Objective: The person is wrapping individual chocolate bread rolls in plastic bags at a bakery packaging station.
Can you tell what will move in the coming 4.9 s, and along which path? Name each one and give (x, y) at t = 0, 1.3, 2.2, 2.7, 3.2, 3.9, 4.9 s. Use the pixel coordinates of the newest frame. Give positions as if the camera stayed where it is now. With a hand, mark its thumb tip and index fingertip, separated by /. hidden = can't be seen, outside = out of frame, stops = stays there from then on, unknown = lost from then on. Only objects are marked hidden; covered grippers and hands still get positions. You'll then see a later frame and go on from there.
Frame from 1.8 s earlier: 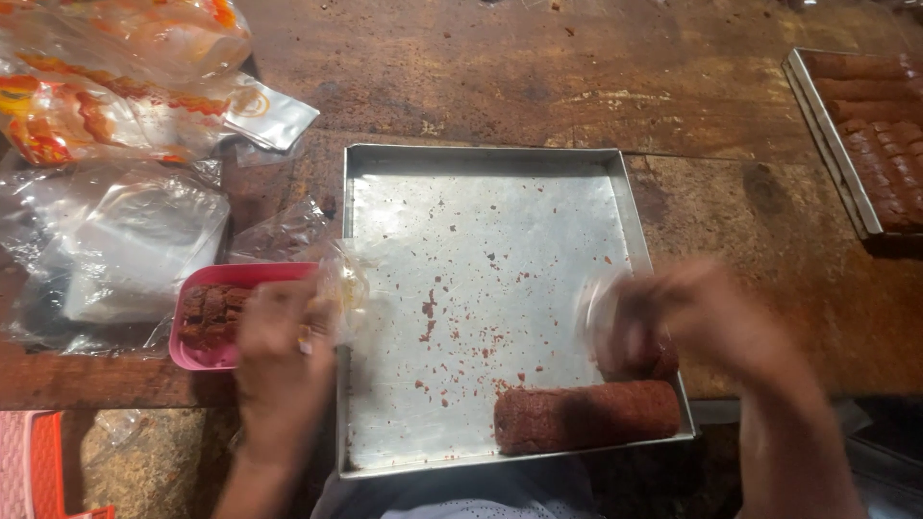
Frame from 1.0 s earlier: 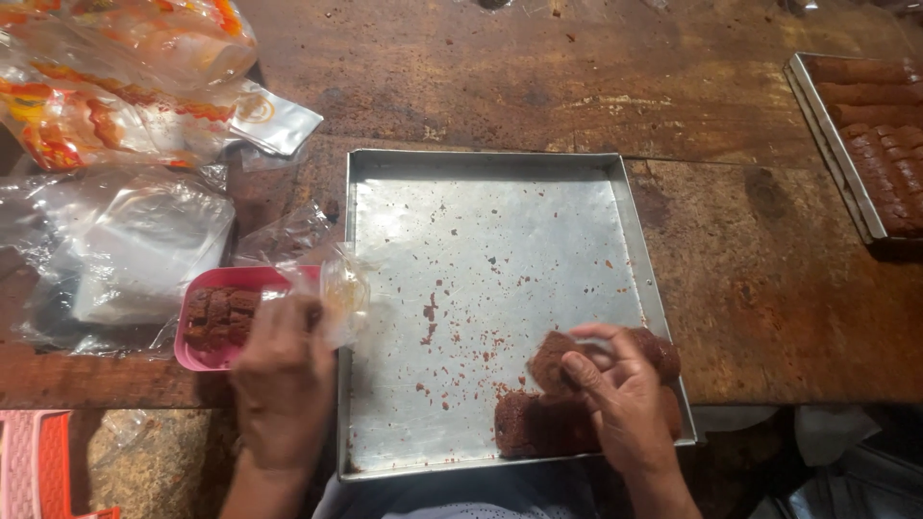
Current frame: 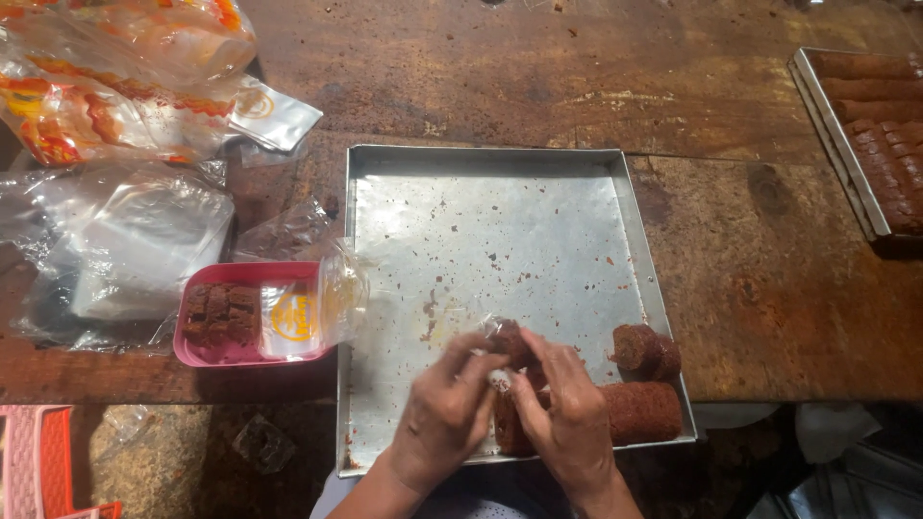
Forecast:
chocolate roll slice: (635, 347) (635, 347) (635, 347) (553, 353) (520, 363) (496, 325) hidden
chocolate roll slice: (663, 359) (663, 359) (663, 359) (663, 359) (663, 359) (663, 359) (604, 338)
clear bag with yellow logo: hidden hidden (325, 302) (334, 282) (421, 310) (479, 307) hidden
left hand: (489, 379)/(498, 352) (465, 384)/(495, 327) (297, 322)/(286, 279) (350, 329)/(364, 292) (451, 336)/(456, 318) (512, 378)/(527, 335) (290, 327)/(302, 298)
right hand: (518, 378)/(520, 333) (497, 372)/(498, 339) (632, 308)/(654, 302) (575, 355)/(563, 322) (527, 394)/(518, 335) (496, 367)/(509, 314) (610, 342)/(620, 324)

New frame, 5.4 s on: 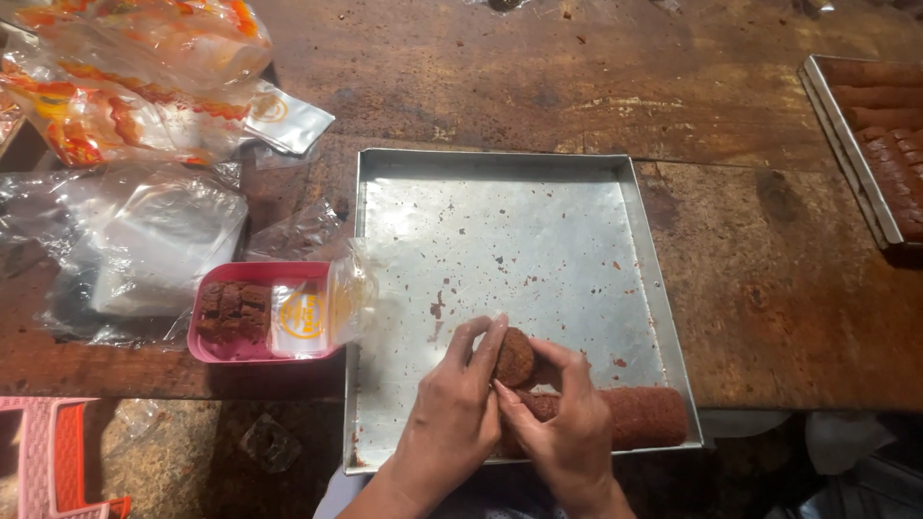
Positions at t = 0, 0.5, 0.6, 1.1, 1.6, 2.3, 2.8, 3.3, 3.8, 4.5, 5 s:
chocolate roll slice: (512, 358) (532, 408) (548, 281) hidden hidden hidden hidden hidden hidden hidden hidden
chocolate roll slice: hidden hidden hidden (509, 421) (508, 380) (497, 370) (508, 381) hidden hidden hidden hidden
chocolate roll slice: hidden hidden hidden hidden hidden hidden hidden (534, 425) (501, 383) (519, 397) hidden
clear bag with yellow logo: (469, 324) (528, 398) (562, 278) hidden hidden hidden hidden hidden hidden hidden hidden
clear bag with yellow logo: hidden hidden hidden (325, 302) (395, 303) (469, 325) (502, 367) hidden hidden hidden hidden
clear bag with yellow logo: hidden hidden hidden hidden hidden hidden hidden (334, 301) (385, 298) (519, 383) hidden
left hand: (484, 389)/(503, 318) (485, 388)/(524, 358) (385, 336)/(411, 294) (301, 318)/(295, 315) (428, 357)/(450, 318) (474, 391)/(510, 334) (466, 398)/(513, 356) (302, 312)/(297, 310) (410, 357)/(426, 308) (493, 409)/(524, 367) (305, 331)/(301, 291)
right hand: (498, 390)/(527, 344) (544, 379)/(532, 390) (583, 310)/(577, 287) (498, 427)/(500, 391) (519, 408)/(510, 333) (516, 389)/(501, 356) (505, 364)/(512, 390) (518, 420)/(574, 424) (520, 390)/(510, 338) (515, 357)/(504, 381) (521, 427)/(556, 421)

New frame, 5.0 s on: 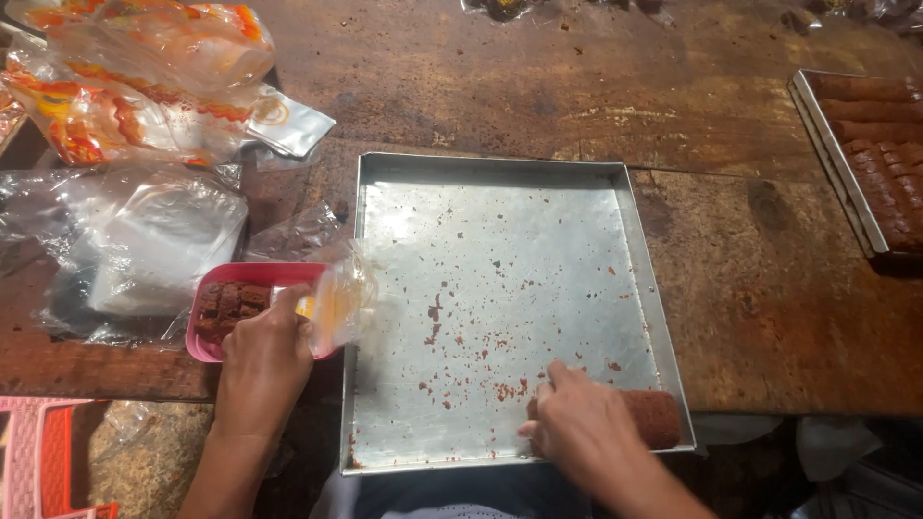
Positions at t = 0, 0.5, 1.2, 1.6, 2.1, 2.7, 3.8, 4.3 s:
chocolate roll slice: (539, 422) (524, 374) (491, 304) (518, 331) (519, 317) (531, 336) hidden hidden
chocolate roll slice: hidden hidden hidden hidden hidden hidden (556, 420) (523, 370)
clear bag with yellow logo: (329, 304) (371, 288) (494, 277) (495, 301) (508, 292) (515, 313) hidden hidden
clear bag with yellow logo: hidden hidden hidden hidden hidden hidden (325, 302) (360, 291)
left hand: (304, 331)/(300, 291) (389, 350)/(410, 301) (505, 420)/(529, 353) (470, 345)/(466, 325) (508, 328)/(494, 314) (515, 353)/(508, 376) (314, 318)/(292, 324) (394, 335)/(406, 322)
right hand: (517, 429)/(552, 423) (550, 394)/(534, 334) (498, 368)/(509, 312) (541, 353)/(536, 273) (515, 338)/(519, 290) (531, 366)/(533, 309) (539, 437)/(567, 413) (544, 383)/(534, 328)

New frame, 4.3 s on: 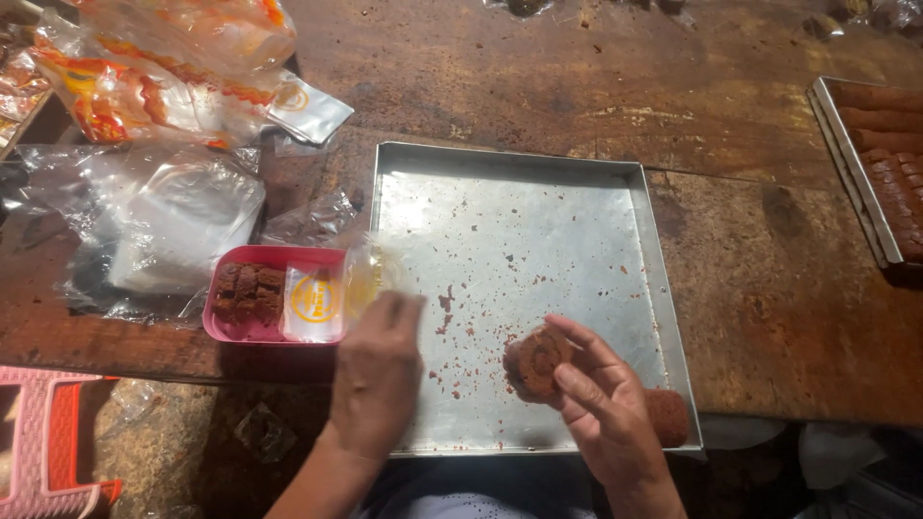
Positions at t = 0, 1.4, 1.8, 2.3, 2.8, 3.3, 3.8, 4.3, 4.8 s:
chocolate roll slice: (538, 363) (529, 408) hidden hidden hidden hidden hidden hidden hidden
chocolate roll slice: hidden hidden (588, 414) (551, 366) (503, 351) (545, 263) (555, 258) (545, 296) (517, 337)
clear bag with yellow logo: (378, 278) (527, 398) hidden hidden hidden hidden hidden hidden hidden
clear bag with yellow logo: hidden hidden (341, 288) (383, 274) (489, 297) (524, 252) (533, 241) (533, 281) (493, 327)
left hand: (410, 323)/(422, 311) (460, 377)/(499, 346) (318, 301)/(316, 273) (400, 336)/(431, 303) (486, 366)/(516, 311) (487, 382)/(506, 344) (506, 315)/(503, 292) (518, 313)/(520, 323) (480, 341)/(481, 340)
right hand: (560, 376)/(549, 322) (560, 401)/(538, 405) (584, 373)/(599, 367) (566, 381)/(566, 329) (510, 378)/(512, 355) (535, 349)/(544, 316) (531, 280)/(544, 249) (540, 327)/(554, 280) (507, 336)/(510, 338)

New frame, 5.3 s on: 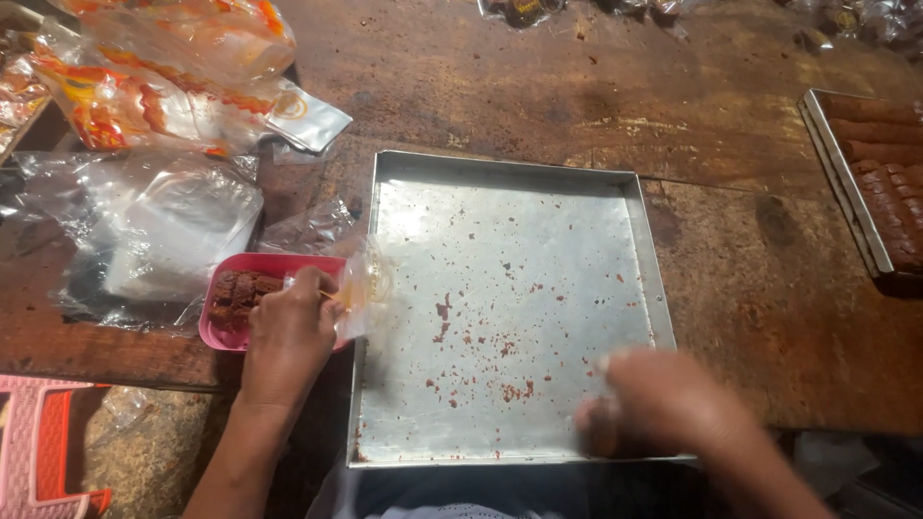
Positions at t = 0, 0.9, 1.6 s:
chocolate roll slice: (601, 427) (521, 348) (548, 408)
clear bag with yellow logo: (348, 294) (447, 315) (543, 396)
left hand: (330, 311)/(329, 289) (478, 367)/(496, 299) (467, 365)/(490, 326)
right hand: (579, 403)/(603, 400) (511, 386)/(545, 330) (561, 378)/(533, 369)

